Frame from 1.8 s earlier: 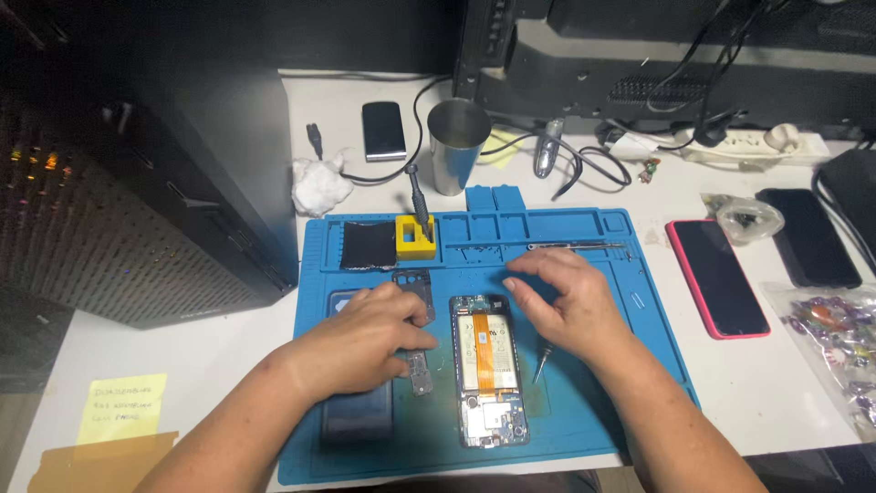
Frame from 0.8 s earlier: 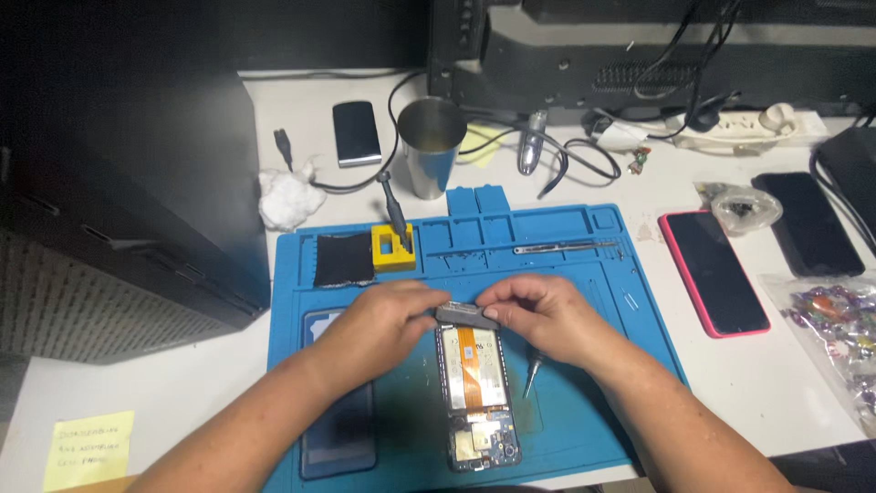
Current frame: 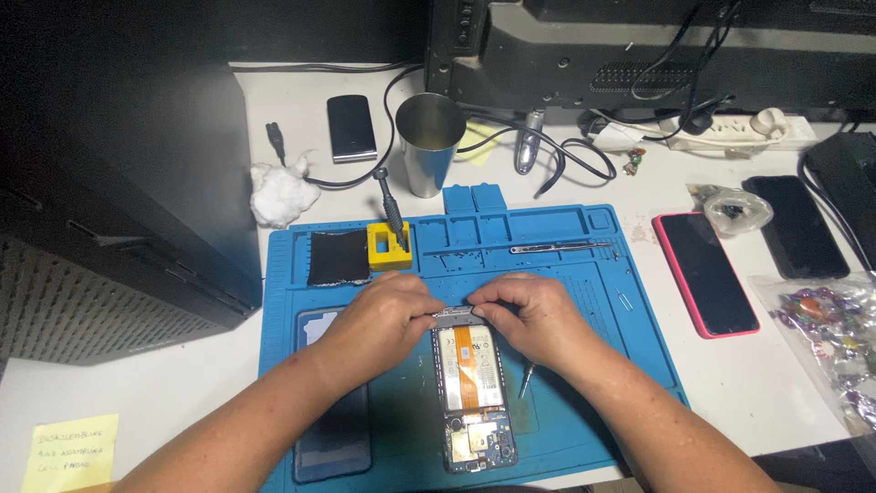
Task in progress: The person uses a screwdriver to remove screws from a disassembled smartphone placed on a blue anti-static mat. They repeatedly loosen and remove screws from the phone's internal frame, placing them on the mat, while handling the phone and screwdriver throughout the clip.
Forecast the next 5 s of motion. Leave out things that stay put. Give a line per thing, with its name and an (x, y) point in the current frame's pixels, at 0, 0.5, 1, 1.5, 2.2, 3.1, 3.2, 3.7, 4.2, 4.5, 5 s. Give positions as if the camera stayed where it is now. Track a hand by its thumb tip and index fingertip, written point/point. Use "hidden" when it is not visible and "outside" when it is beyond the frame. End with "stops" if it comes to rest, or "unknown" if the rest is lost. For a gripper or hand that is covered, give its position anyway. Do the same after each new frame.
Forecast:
small dark gray phone cover plate: (457, 318) (457, 317) (464, 316) (477, 312) (477, 312) (477, 312) (477, 312) (477, 312) (477, 312) (477, 312) hidden
silver precision screwdriver: (528, 371) (528, 371) (528, 371) (534, 376) (620, 251) (607, 246) (600, 247) (591, 247) (590, 247) (594, 246) (553, 268)
left hand: (433, 318)/(441, 310) (437, 323)/(441, 309) (439, 316)/(440, 306) (479, 362)/(483, 335) (482, 362)/(490, 327) stops
right hand: (479, 306)/(471, 301) (481, 311)/(477, 309) (531, 296)/(548, 282) (508, 337)/(528, 311) (592, 262)/(600, 250) (579, 257)/(588, 245) (573, 259)/(582, 247) (566, 260)/(575, 248) (564, 261)/(574, 250) (567, 259)/(576, 249) (535, 285)/(546, 267)

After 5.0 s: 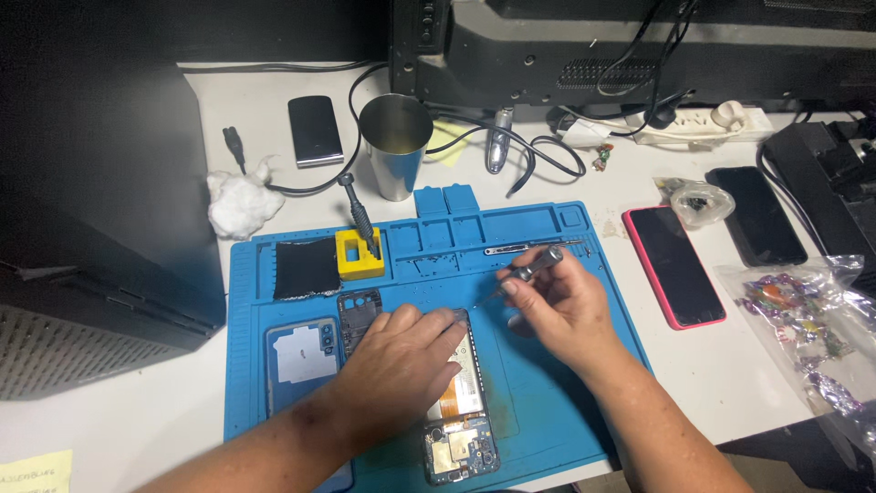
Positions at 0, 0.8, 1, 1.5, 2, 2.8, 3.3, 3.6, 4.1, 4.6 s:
silver precision screwdriver: (524, 273) (503, 272) (502, 273) (497, 280) (494, 286) (482, 282) (493, 290) (492, 284) (487, 282) (480, 283)
left hand: (459, 366)/(468, 325) (458, 365)/(466, 325) (459, 366)/(466, 325) (458, 364)/(466, 325) (453, 322)/(463, 303) (479, 295)/(486, 287) (489, 304)/(507, 275) (493, 301)/(490, 286) (491, 299)/(493, 281) (489, 296)/(488, 286)
right hand: (509, 287)/(519, 268) (489, 284)/(499, 267) (488, 285)/(497, 268) (480, 299)/(489, 276) (469, 301)/(478, 282) (476, 313)/(477, 250) (471, 310)/(472, 250) (463, 311)/(478, 245) stops

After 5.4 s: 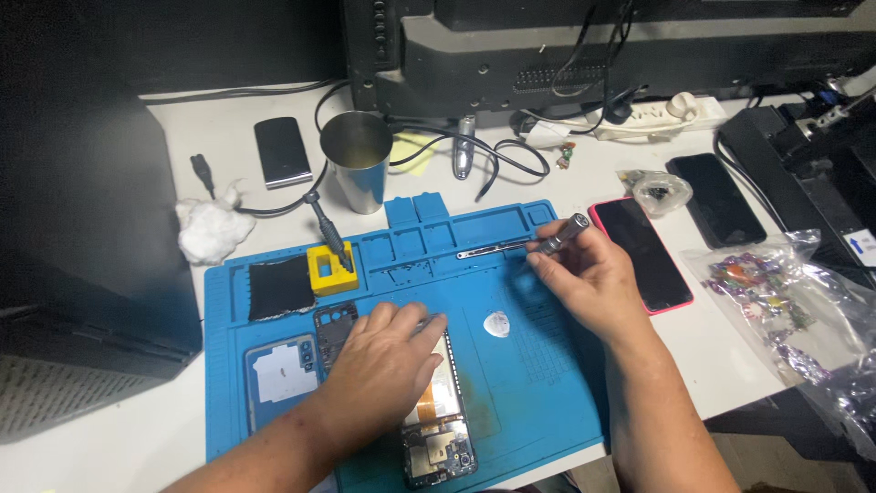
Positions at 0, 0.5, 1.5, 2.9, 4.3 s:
silver precision screwdriver: (554, 242) (531, 271) (526, 273) (476, 294) (461, 298)
left hand: (438, 358)/(445, 317) (440, 355)/(446, 314) (436, 364)/(434, 343) (435, 362)/(437, 340) (458, 320)/(454, 305)
right hand: (533, 260)/(540, 235) (508, 292)/(510, 275) (506, 293)/(510, 271) (458, 317)/(461, 296) (447, 335)/(461, 305)

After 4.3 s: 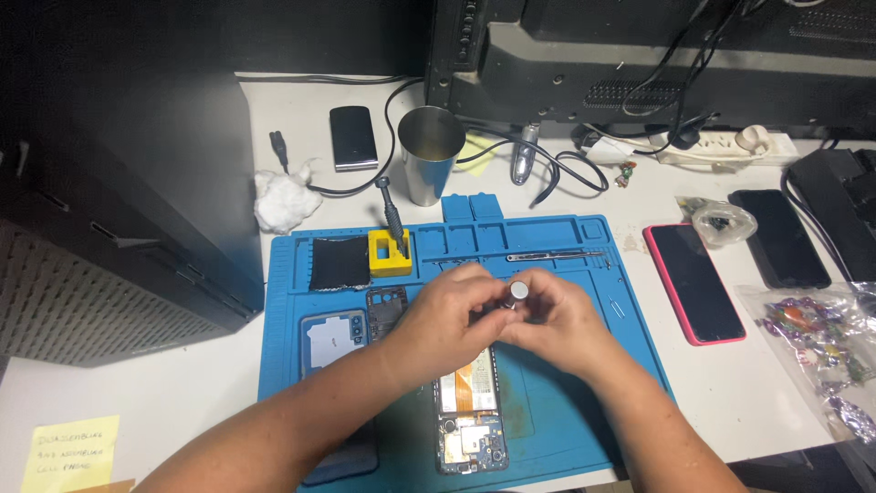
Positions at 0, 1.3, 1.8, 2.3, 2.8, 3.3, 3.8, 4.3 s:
silver precision screwdriver: (513, 296) (512, 282) (500, 273) (511, 280) (512, 280) (509, 280) (513, 285) (518, 289)
left hand: (512, 315)/(509, 301) (510, 294)/(516, 295) (510, 284)/(515, 270) (510, 295)/(516, 289) (510, 291)/(516, 283) (506, 291)/(510, 287) (512, 300)/(514, 291) (489, 307)/(500, 280)
right hand: (491, 331)/(509, 304) (500, 318)/(495, 261) (494, 307)/(494, 244) (503, 315)/(498, 256) (504, 319)/(502, 255) (499, 316)/(499, 297) (493, 322)/(504, 305) (490, 318)/(504, 304)

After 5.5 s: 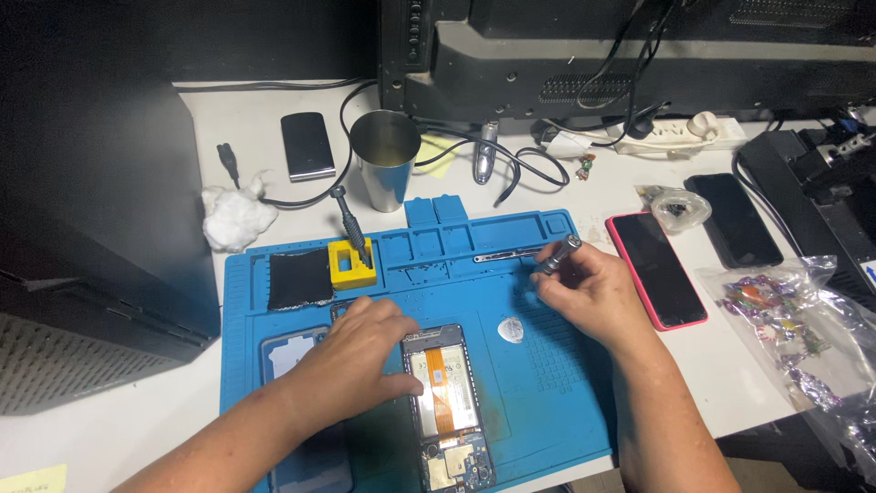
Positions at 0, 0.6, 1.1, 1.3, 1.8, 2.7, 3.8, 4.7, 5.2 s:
silver precision screwdriver: (553, 262) (551, 262) (495, 275) (472, 274) (469, 276) (463, 282) (457, 292) (458, 281) (451, 283)
left hand: (423, 390)/(421, 336) (424, 391)/(420, 335) (424, 389)/(413, 336) (422, 386)/(421, 340) (416, 378)/(415, 355) (415, 376)/(414, 360) (416, 380)/(418, 353) (457, 306)/(444, 291) (448, 297)/(456, 290)
right hand: (537, 278)/(536, 265) (534, 279)/(535, 262) (481, 295)/(479, 273) (458, 293)/(457, 273) (452, 293)/(453, 275) (447, 300)/(448, 281) (442, 312)/(441, 295) (442, 317)/(459, 305) (441, 317)/(439, 306)

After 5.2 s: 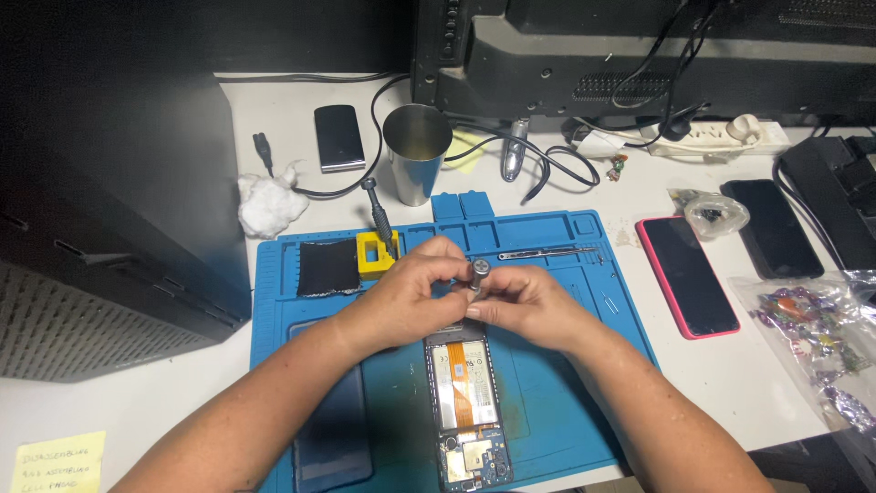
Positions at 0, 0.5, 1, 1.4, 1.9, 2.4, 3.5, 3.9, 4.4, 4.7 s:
silver precision screwdriver: (476, 279) (474, 282) (475, 281) (471, 277) (479, 280) (485, 280) (583, 272) (598, 260) stops
left hand: (473, 294)/(481, 287) (478, 293)/(479, 293) (479, 295)/(479, 294) (482, 298)/(469, 287) (480, 298)/(477, 285) (470, 290)/(479, 276) (454, 379)/(467, 334) (454, 376)/(465, 332) (451, 381)/(467, 332) (450, 373)/(464, 331)
right hand: (464, 313)/(463, 302) (463, 315)/(458, 308) (455, 317)/(458, 307) (453, 325)/(470, 305) (457, 321)/(475, 300) (460, 316)/(484, 302) (565, 287)/(563, 287) (575, 273)/(575, 277) (571, 270)/(572, 272) (571, 273)/(587, 293)

